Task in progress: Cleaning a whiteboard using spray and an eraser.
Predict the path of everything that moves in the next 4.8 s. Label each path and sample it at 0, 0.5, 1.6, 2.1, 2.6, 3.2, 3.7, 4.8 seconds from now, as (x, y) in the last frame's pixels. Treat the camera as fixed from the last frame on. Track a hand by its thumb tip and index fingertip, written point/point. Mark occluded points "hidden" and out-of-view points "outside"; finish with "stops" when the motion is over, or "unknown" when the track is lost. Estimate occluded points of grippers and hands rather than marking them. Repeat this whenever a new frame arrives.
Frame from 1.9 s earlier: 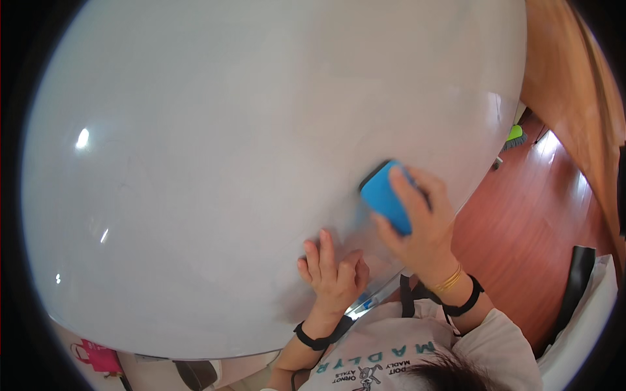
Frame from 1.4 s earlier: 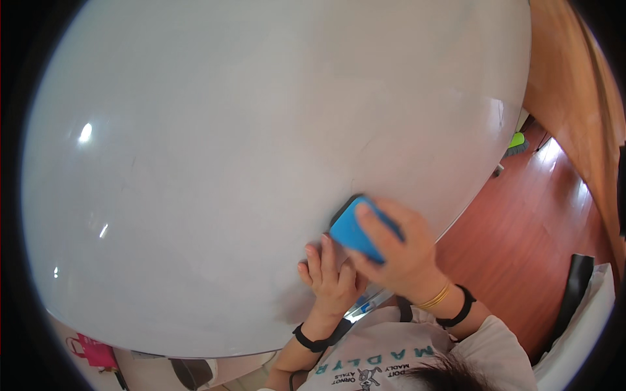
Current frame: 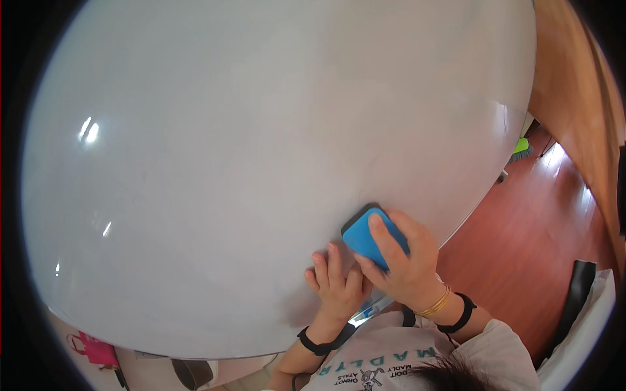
blue whiteboard eraser: (373, 236) (375, 224) (386, 211) (388, 208) (398, 192) (376, 204) (366, 237) (378, 234)
left hand: (363, 264)/(352, 259) (363, 266)/(358, 256) (364, 259)/(358, 259) (366, 260)/(365, 253) (369, 262)/(355, 252) (363, 261)/(351, 260) (361, 262)/(357, 260) (364, 258)/(357, 258)
right hand: (367, 243)/(376, 212) (371, 237)/(383, 200) (383, 222)/(395, 186) (386, 216)/(400, 179) (385, 213)/(407, 169) (365, 224)/(376, 188) (361, 249)/(365, 218) (378, 237)/(394, 205)

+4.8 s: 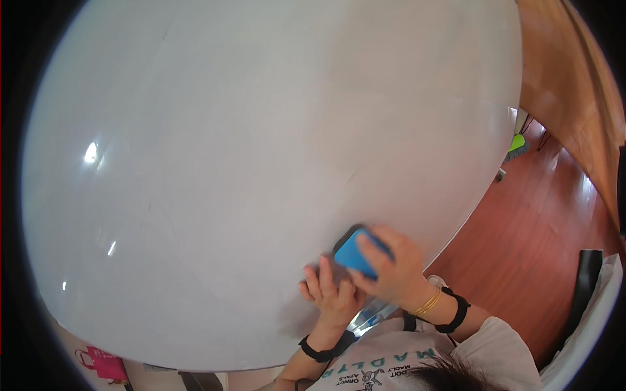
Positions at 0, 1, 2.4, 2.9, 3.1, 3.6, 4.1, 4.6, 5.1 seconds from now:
blue whiteboard eraser: (362, 252) (385, 234) (325, 372) (328, 321) (357, 271) (362, 242) (367, 228) (365, 235) (366, 265)
dark blue cloth: hidden hidden (330, 336) (361, 265) (352, 215) (391, 123) (389, 108) (373, 126) (363, 158)
left hand: (354, 274)/(348, 273) (359, 261)/(357, 260) (328, 374)/(321, 368) (327, 322)/(312, 314) (363, 276)/(338, 264) (365, 243)/(338, 235) (376, 233)/(356, 217) (374, 239)/(352, 224) (373, 259)/(354, 249)
right hand: (364, 254)/(374, 224) (377, 250)/(385, 223) (348, 331)/(347, 328) (394, 274)/(399, 258) (374, 240)/(376, 224) (381, 159)/(378, 126) (388, 146)/(385, 117) (377, 143)/(379, 116) (374, 176)/(365, 163)

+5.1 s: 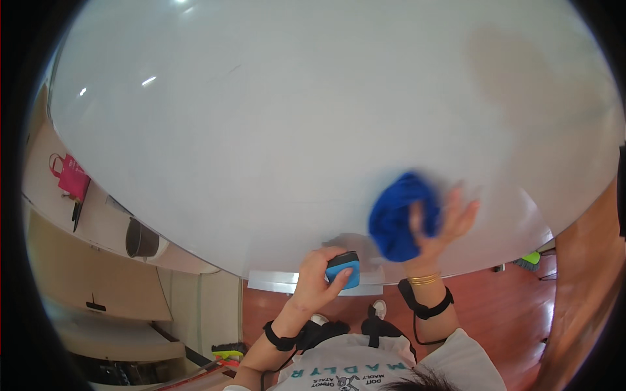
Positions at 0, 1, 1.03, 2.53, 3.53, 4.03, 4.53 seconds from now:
blue whiteboard eraser: (342, 270) (340, 293) (340, 295) (287, 323) (427, 255) (440, 225) (433, 227)
dark blue cloth: (404, 217) (347, 275) (347, 276) (292, 288) (286, 288) stops
left hand: (350, 269)/(343, 251) (342, 296)/(339, 285) (343, 296)/(340, 286) (286, 315)/(283, 310) (391, 270)/(383, 246) (385, 230)/(364, 204) (397, 226)/(369, 202)
right hand: (403, 214)/(405, 201) (354, 281)/(351, 273) (354, 282)/(351, 273) (298, 302)/(297, 300) (410, 268)/(432, 241) (416, 242)/(427, 215) (417, 237)/(422, 211)

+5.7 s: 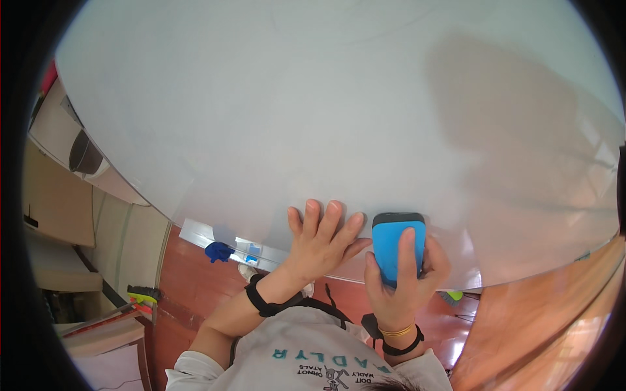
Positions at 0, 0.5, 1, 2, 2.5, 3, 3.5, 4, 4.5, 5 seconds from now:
blue whiteboard eraser: (399, 248) (397, 248) (399, 245) (400, 246) (404, 246) (402, 247) (420, 247) (421, 245) (398, 248) (430, 235)
right hand: (372, 260)/(401, 235) (371, 258)/(399, 235) (370, 251)/(395, 230) (384, 255)/(406, 234) (388, 256)/(410, 233) (382, 255)/(402, 233) (395, 254)/(420, 232) (386, 258)/(407, 229) (382, 252)/(403, 234) (395, 244)/(433, 221)

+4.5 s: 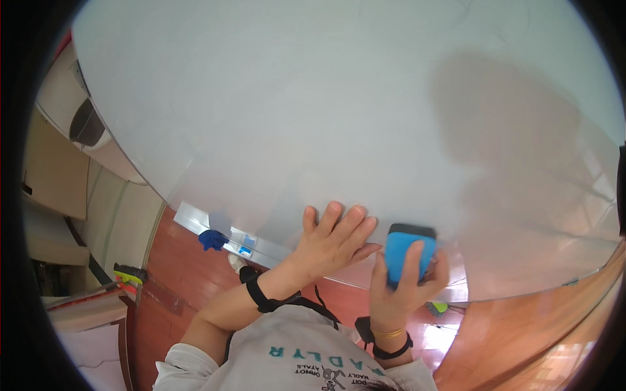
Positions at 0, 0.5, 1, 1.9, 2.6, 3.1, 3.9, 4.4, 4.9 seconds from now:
blue whiteboard eraser: (410, 254) (443, 244) (439, 251) (439, 251) (434, 253) (429, 249) (432, 251) (419, 249) (443, 251)
left hand: (372, 244)/(372, 218) (372, 244)/(363, 215) (395, 250)/(402, 221) unknown
right hand: (392, 256)/(418, 241) (406, 249)/(449, 231) (408, 257)/(450, 235) (408, 256)/(452, 233) (404, 253)/(447, 230) (402, 256)/(441, 230) (403, 251)/(445, 230) (399, 252)/(437, 234) (414, 249)/(461, 234)

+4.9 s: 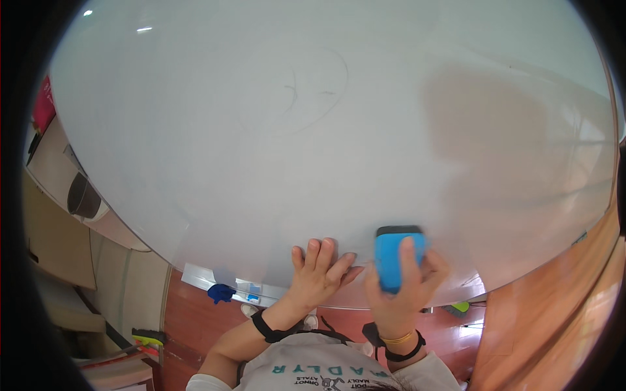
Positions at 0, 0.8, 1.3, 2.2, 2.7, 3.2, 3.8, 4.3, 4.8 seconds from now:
blue whiteboard eraser: (399, 258) (393, 257) (389, 258) (361, 268) (376, 270) (383, 270) (353, 270) (340, 264) (335, 265)
left hand: (352, 267)/(348, 253) (344, 264)/(347, 254) (351, 268)/(346, 255) (344, 272)/(344, 251) (340, 264)/(343, 253) (331, 267)/(333, 253) (323, 271)/(327, 258) (300, 266)/(291, 243) (297, 266)/(291, 245)
right hand: (377, 262)/(407, 240) (369, 263)/(400, 240) (369, 267)/(395, 242) (346, 274)/(365, 251) (359, 274)/(384, 257) (360, 272)/(392, 256) (333, 277)/(355, 253) (327, 270)/(362, 248) (326, 268)/(363, 250)

